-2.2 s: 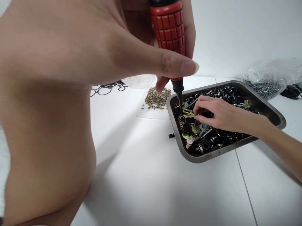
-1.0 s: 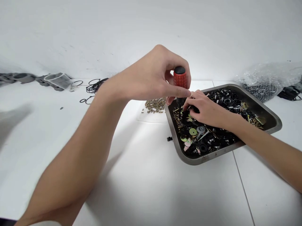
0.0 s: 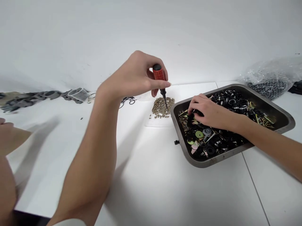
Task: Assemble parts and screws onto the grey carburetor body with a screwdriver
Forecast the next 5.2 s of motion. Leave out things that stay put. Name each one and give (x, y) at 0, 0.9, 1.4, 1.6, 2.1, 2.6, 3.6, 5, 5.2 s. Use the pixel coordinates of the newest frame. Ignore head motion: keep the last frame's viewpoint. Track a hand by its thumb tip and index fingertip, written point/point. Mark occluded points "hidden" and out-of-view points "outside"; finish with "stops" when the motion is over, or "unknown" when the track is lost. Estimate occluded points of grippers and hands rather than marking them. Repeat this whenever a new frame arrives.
left hand: (169, 85)/(166, 83) (171, 80)/(165, 78) (179, 75)/(172, 77) (185, 85)/(176, 84) (198, 106)/(191, 105) (202, 115)/(191, 115) (190, 86)/(181, 88) (185, 80)/(177, 82) (184, 84)/(177, 87)
right hand: (195, 113)/(190, 117) (192, 125)/(182, 128) (197, 122)/(190, 133) (202, 127)/(193, 141) (203, 129)/(205, 141) (200, 128)/(204, 139) (200, 117)/(201, 124) (191, 120)/(189, 123) (200, 118)/(201, 126)

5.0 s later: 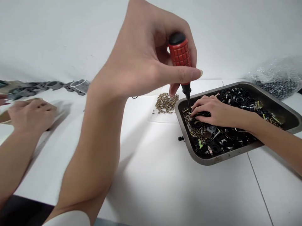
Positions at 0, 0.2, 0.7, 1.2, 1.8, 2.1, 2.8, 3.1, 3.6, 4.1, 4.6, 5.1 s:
left hand: (199, 71)/(190, 72) (197, 75)/(190, 78) (204, 88)/(197, 86) (210, 96)/(206, 93) (207, 96)/(202, 94) (209, 86)/(200, 84) (209, 102)/(201, 98) (208, 99)/(200, 95) (215, 94)/(200, 87) (211, 96)/(201, 89) (216, 89)/(199, 87) (222, 92)/(198, 87)
right hand: (197, 117)/(194, 120) (205, 115)/(206, 124) (209, 113)/(214, 117) (205, 112)/(205, 117) (208, 113)/(213, 117) (211, 114)/(205, 121) (215, 118)/(211, 128) (218, 120)/(216, 130) (216, 120)/(223, 126) (214, 119)/(223, 124) stops

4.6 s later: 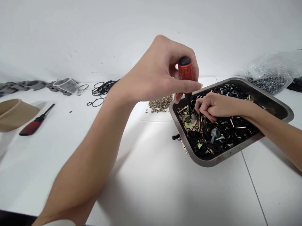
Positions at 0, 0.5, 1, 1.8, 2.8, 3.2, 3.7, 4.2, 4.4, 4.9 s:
left hand: (209, 87)/(193, 84) (215, 89)/(191, 85) (202, 88)/(192, 84) (208, 91)/(197, 79) unknown
right hand: (208, 117)/(217, 121) (207, 117)/(217, 120) (207, 117)/(217, 121) (209, 116)/(217, 121) (207, 117)/(216, 119) (207, 117)/(217, 120) (206, 115)/(211, 119) (191, 127)/(182, 115) (190, 126)/(183, 115) (197, 118)/(195, 117)

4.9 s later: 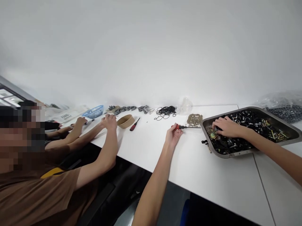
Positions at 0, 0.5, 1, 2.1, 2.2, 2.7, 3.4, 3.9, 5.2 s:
left hand: (178, 121)/(177, 124) (175, 126)/(173, 129) (177, 126)/(175, 129) (177, 128)/(176, 132) (177, 128)/(176, 132) (177, 129)/(175, 133) (177, 129)/(175, 132) (177, 129)/(175, 132) (198, 107)/(195, 108)
right hand: (216, 131)/(215, 131) (212, 119)/(212, 117) (226, 142)/(231, 133) (219, 118)/(226, 113) (219, 118)/(226, 113) (218, 118)/(226, 113) (222, 119)/(227, 118) (225, 123)/(228, 123) (262, 129)/(258, 130)

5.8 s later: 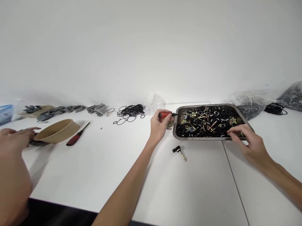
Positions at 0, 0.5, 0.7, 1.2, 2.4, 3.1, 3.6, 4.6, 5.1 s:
left hand: (172, 113)/(170, 113) (167, 110)/(164, 111) (169, 111)/(166, 112) (169, 112)/(166, 112) (156, 108)/(154, 110) (150, 107)/(148, 110) stops
right hand: (230, 134)/(227, 134) (229, 134)/(227, 134) (229, 134)/(227, 134) (232, 132)/(229, 132) (198, 120)/(199, 111) (200, 111)/(196, 107) (191, 112)/(196, 105) (194, 123)/(189, 116) (206, 116)/(201, 116)

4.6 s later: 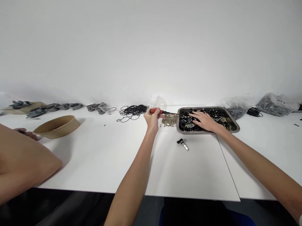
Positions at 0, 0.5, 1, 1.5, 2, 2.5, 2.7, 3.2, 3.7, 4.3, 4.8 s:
left hand: (160, 107)/(157, 109) (159, 107)/(157, 108) (161, 107)/(158, 109) (165, 110)/(163, 112) (199, 103)/(196, 105) (221, 110)/(221, 108) (220, 110)/(219, 108) (218, 104)/(216, 104) unknown
right hand: (193, 120)/(188, 115) (202, 115)/(198, 115) (210, 114)/(206, 113) (220, 117)/(215, 116) (237, 123)/(232, 125) (237, 124)/(232, 127) (238, 124)/(232, 127) (237, 124)/(232, 126) (238, 123)/(233, 124) (242, 125)/(237, 123) (248, 128)/(243, 126)

